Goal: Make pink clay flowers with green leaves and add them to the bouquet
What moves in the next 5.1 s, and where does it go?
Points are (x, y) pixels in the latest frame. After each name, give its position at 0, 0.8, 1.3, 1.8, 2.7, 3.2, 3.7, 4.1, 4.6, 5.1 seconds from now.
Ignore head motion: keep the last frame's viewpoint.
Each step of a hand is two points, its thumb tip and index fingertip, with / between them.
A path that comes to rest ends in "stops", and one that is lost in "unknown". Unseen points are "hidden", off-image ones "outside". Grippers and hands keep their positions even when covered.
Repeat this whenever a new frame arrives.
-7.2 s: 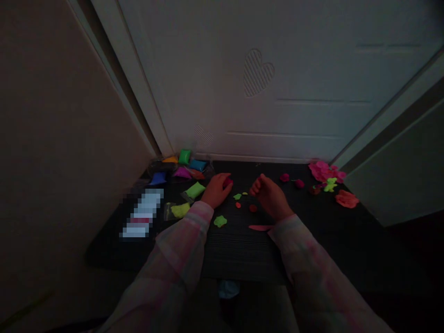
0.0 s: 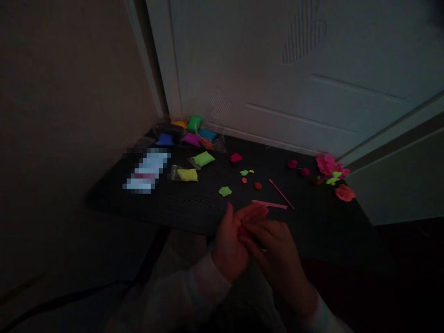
small pink clay piece: (241, 230) (244, 213) (244, 207) (242, 209) (248, 215) (247, 215) (253, 210) (252, 215) stops
left hand: (232, 203)/(259, 204) (206, 201)/(211, 195) (204, 199)/(211, 195) (206, 201)/(214, 195) (211, 200)/(218, 197) (211, 200)/(218, 197) (212, 201)/(220, 199) (212, 202)/(220, 199) (245, 226)/(250, 216) (248, 229)/(252, 217)
right hand: (244, 237)/(241, 230) (245, 218)/(243, 214) (245, 224)/(243, 208) (240, 230)/(240, 210) (252, 220)/(248, 209) (250, 230)/(245, 216) (258, 226)/(251, 209) (258, 228)/(251, 213) (254, 233)/(251, 218) (255, 232)/(251, 218)

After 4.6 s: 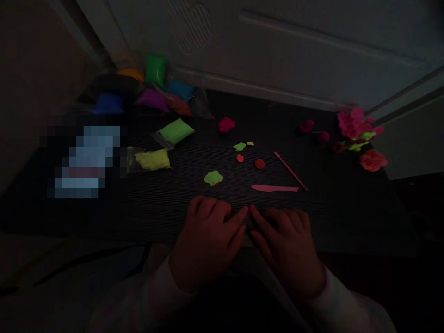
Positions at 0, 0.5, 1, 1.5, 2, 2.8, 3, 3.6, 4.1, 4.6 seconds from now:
small pink clay piece: (250, 209) (253, 210) (253, 208) (254, 205) (248, 202) (245, 202) (245, 202) (244, 202) (246, 204) (247, 203)
left hand: (242, 228)/(248, 210) (246, 230)/(251, 211) (255, 234)/(254, 206) (256, 233)/(252, 204) (253, 229)/(247, 203) stops
right hand: (254, 231)/(249, 210) (256, 230)/(250, 210) (272, 223)/(264, 199) (264, 225)/(258, 204) (254, 226)/(247, 203) (256, 227)/(245, 206) (257, 228)/(244, 209) (255, 226)/(245, 205) (253, 226)/(252, 202) (253, 226)/(255, 201)

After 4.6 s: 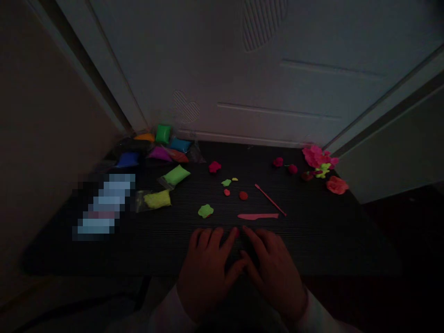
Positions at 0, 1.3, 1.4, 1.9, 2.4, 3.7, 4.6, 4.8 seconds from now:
left hand: (242, 258)/(238, 230) (241, 257)/(233, 228) (241, 258)/(231, 226) (241, 261)/(235, 230) (241, 263)/(232, 229) (240, 261)/(232, 233) (240, 263)/(234, 238) (241, 263)/(234, 234)
right hand: (244, 254)/(243, 230) (242, 254)/(243, 230) (242, 254)/(243, 229) (243, 254)/(243, 231) (244, 254)/(236, 233) (244, 256)/(238, 237) (245, 245)/(236, 225) (248, 247)/(237, 229)

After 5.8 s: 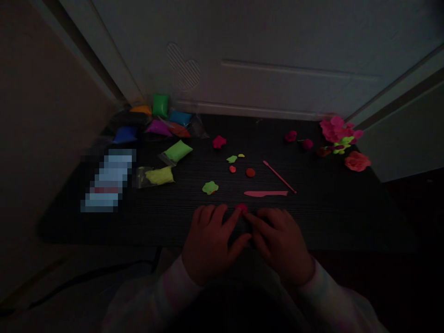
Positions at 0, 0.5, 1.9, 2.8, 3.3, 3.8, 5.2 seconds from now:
small pink clay piece: (242, 209) (241, 210) (240, 209) (241, 208) (241, 207) (238, 207) (210, 190)
left hand: (246, 235)/(241, 208) (244, 232)/(239, 208) (244, 235)/(238, 213) (245, 235)/(238, 209) (243, 228)/(237, 205) (227, 223)/(229, 217) (208, 218)/(215, 217)
right hand: (255, 228)/(243, 214) (255, 228)/(244, 217) (250, 224)/(242, 207) (249, 226)/(239, 207) (247, 227)/(238, 208) (246, 204)/(243, 202) (211, 186)/(214, 191)

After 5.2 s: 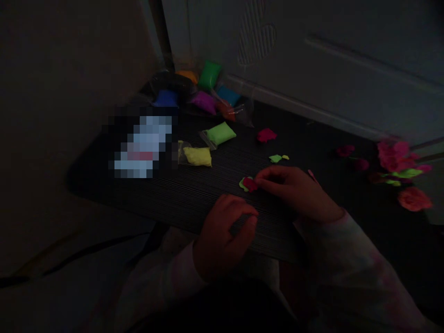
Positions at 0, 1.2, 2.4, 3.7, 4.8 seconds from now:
small pink clay piece: (250, 184) (249, 183) (253, 177) (265, 172) (259, 177)
left hand: (253, 217)/(259, 217) (245, 186)/(245, 173) (252, 180)/(250, 177) (257, 178)/(254, 173) (256, 181)/(253, 179)
right hand: (255, 182)/(254, 187) (256, 180)/(253, 182) (253, 192)/(248, 184) (260, 181)/(257, 177) (260, 180)/(259, 180)

